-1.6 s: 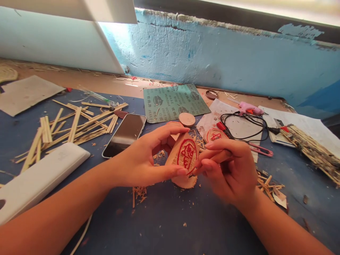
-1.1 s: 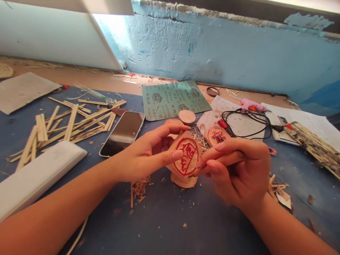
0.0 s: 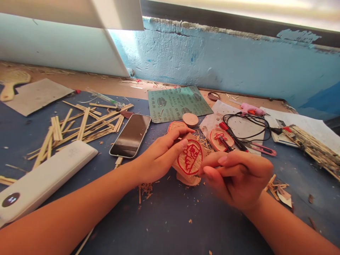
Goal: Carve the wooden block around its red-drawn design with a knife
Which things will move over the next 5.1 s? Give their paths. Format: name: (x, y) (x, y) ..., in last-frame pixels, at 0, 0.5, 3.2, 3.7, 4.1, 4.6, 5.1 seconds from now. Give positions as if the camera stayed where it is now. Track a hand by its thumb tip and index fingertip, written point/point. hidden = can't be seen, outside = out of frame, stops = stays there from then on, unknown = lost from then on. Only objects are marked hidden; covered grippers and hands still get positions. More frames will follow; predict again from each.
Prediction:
wooden block with red design: (189, 157) (188, 156) (190, 162) (188, 157) (190, 158) (190, 157) (181, 158)
wooden-handled carving knife: (222, 171) (216, 160) hidden (220, 180) (211, 179) (201, 178) (217, 172)
left hand: (189, 142)/(197, 133) (189, 141)/(197, 134) (203, 161)/(198, 164) (204, 159)/(196, 165) (205, 162)/(197, 167) (205, 161)/(196, 166) (182, 156)/(196, 150)
right hand: (201, 168)/(212, 175) (199, 164)/(209, 155) unknown

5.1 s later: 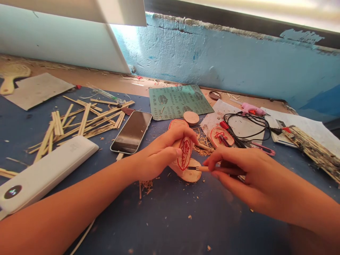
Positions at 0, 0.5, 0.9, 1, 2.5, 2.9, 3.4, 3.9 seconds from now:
wooden block with red design: (182, 154) (181, 152) (182, 153) (182, 153) (181, 154) (179, 154) (177, 155) (174, 157)
wooden-handled carving knife: (217, 169) (220, 171) (213, 175) (212, 175) (209, 132) hidden hidden hidden
left hand: (183, 153)/(197, 147) (180, 154)/(198, 127) (194, 143)/(196, 128) (193, 140)/(195, 128) (191, 130)/(193, 128) (191, 129)/(193, 129) (191, 129)/(194, 128) (191, 129)/(193, 131)
right hand: (220, 175)/(213, 177) (212, 181)/(210, 170) (201, 180)/(206, 177) (201, 178)/(207, 171) (202, 112)/(194, 114) (213, 129)/(210, 165) (204, 139)/(201, 169) (202, 118)/(194, 146)

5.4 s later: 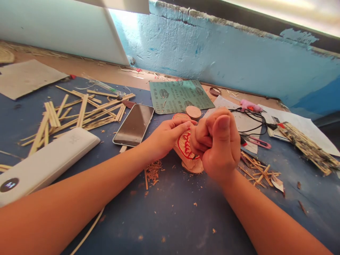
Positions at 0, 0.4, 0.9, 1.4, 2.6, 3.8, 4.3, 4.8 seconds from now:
wooden block with red design: (185, 147) (185, 150) (187, 157) (191, 149) (192, 155) stops
wooden-handled carving knife: hidden hidden (192, 155) (200, 140) (213, 160) (215, 160) stops
left hand: (197, 124)/(200, 126) (199, 129)/(200, 132) (193, 140)/(194, 145) (193, 138)/(196, 138) (198, 181)/(202, 139) (203, 183)/(198, 140) (205, 181)/(195, 140) (207, 180)/(195, 141)
right hand: (221, 111)/(212, 134) (213, 107)/(207, 128) (196, 105)/(198, 125) (203, 108)/(198, 127) (211, 168)/(205, 163) (213, 161)/(218, 168) (214, 162)/(218, 171) (213, 162)/(216, 171)

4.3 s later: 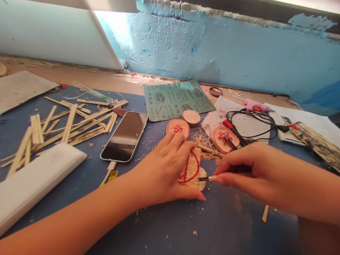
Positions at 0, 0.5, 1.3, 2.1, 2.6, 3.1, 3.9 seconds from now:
wooden-handled carving knife: (218, 177) (220, 182) (203, 183) (203, 181) (203, 180) hidden hidden
left hand: (206, 203)/(194, 150) (209, 202)/(194, 152) (207, 200)/(194, 152) (204, 200)/(196, 157) (203, 205)/(196, 155) (200, 202)/(201, 160) (199, 189)/(202, 151)
right hand: (216, 181)/(222, 191) (214, 185)/(218, 195) (266, 125)/(257, 187) (222, 143)/(247, 189) (232, 112)/(228, 156) (208, 149)/(240, 187) (194, 219)/(222, 251)

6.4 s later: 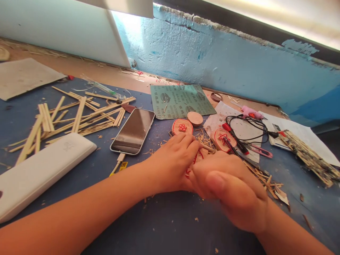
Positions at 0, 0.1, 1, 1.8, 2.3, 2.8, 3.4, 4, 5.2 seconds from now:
wooden block with red design: (197, 160) (194, 169) (196, 166) (197, 165) (197, 165) (198, 162) (196, 166) (197, 170) (189, 157)
wooden-handled carving knife: hidden hidden (209, 172) (214, 167) (211, 169) (211, 165) (211, 163) (218, 164) (220, 158)
left hand: (202, 188)/(200, 154) (204, 195)/(199, 156) (205, 200)/(198, 151) (206, 200)/(199, 153) (204, 200)/(199, 154) (198, 171)/(200, 151) (207, 198)/(201, 152) (208, 200)/(202, 154) (204, 179)/(193, 144)
right hand: (202, 161)/(224, 184) (211, 137)/(227, 163) (216, 127)/(229, 143) (248, 122)/(250, 153) (236, 139)/(250, 172) (185, 216)/(215, 217) (221, 122)/(231, 139) (231, 116)/(241, 139) (215, 162)/(228, 167)

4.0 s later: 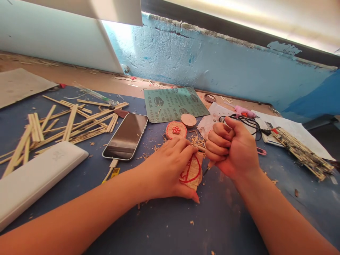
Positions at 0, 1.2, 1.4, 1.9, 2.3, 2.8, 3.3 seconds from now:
wooden block with red design: (192, 172) (183, 160) stops
wooden-handled carving knife: (210, 165) (213, 159) (209, 169) (211, 166) stops
left hand: (203, 203)/(197, 156) (198, 181)/(188, 146) stops
right hand: (221, 117)/(231, 140) (208, 163)/(222, 168) (207, 173)/(203, 174) (208, 170)/(201, 173) (208, 171)/(202, 174) (207, 170)/(199, 172) (207, 169)/(199, 171)

